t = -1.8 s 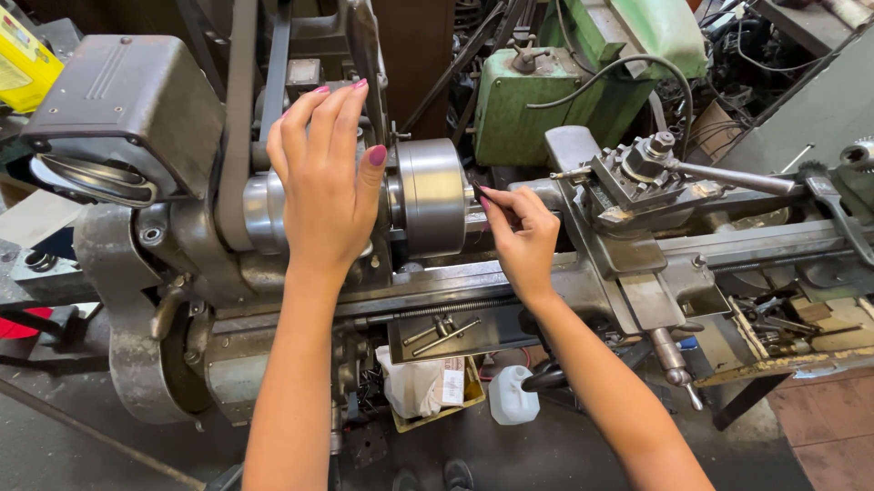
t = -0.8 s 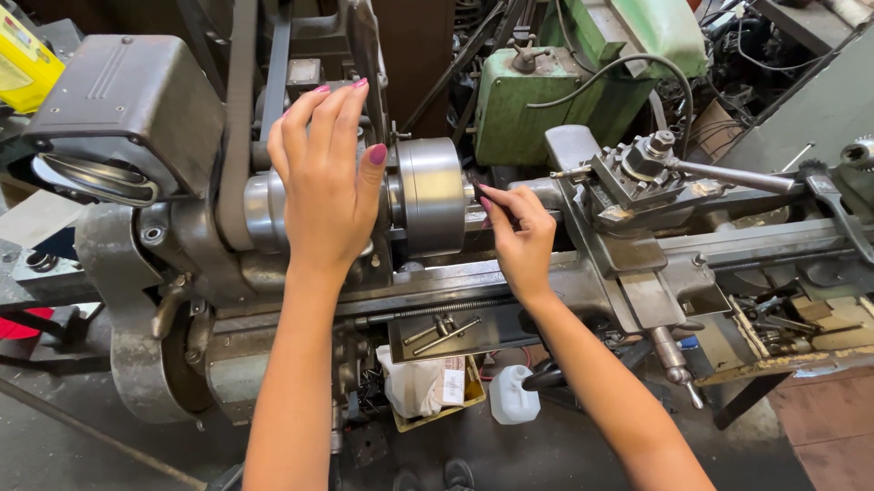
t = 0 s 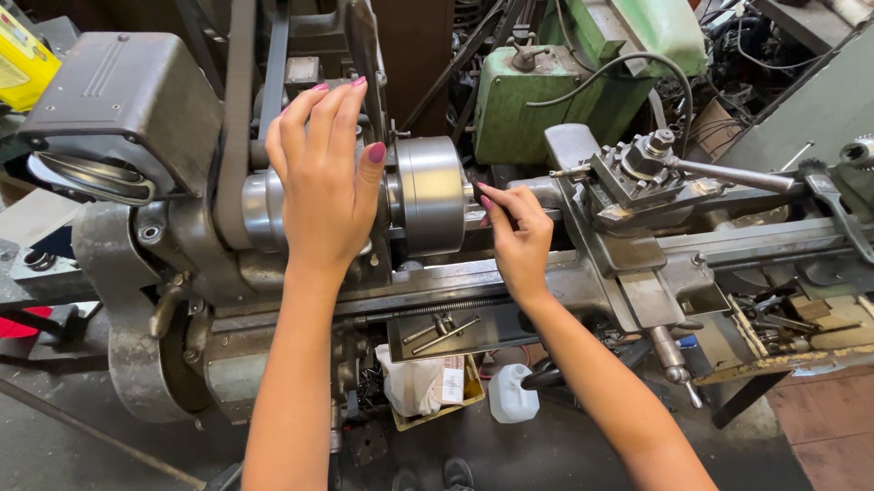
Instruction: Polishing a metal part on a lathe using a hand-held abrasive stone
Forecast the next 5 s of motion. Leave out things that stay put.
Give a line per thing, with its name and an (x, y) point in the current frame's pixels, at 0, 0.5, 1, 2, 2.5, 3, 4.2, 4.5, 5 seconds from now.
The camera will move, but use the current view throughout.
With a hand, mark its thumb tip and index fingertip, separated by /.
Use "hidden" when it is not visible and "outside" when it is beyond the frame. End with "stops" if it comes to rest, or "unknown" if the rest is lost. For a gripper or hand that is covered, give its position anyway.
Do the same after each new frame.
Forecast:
small dark abrasive stone: (478, 188) (478, 189) (477, 190) (484, 167) (477, 175) (472, 182) (483, 177) (478, 181) (477, 185)
right hand: (485, 199)/(478, 186) (486, 198)/(478, 187) (486, 199)/(478, 188) (501, 176)/(492, 166) (505, 190)/(482, 172) (499, 193)/(481, 185) (497, 185)/(489, 166) (490, 189)/(481, 171) (488, 193)/(476, 178)

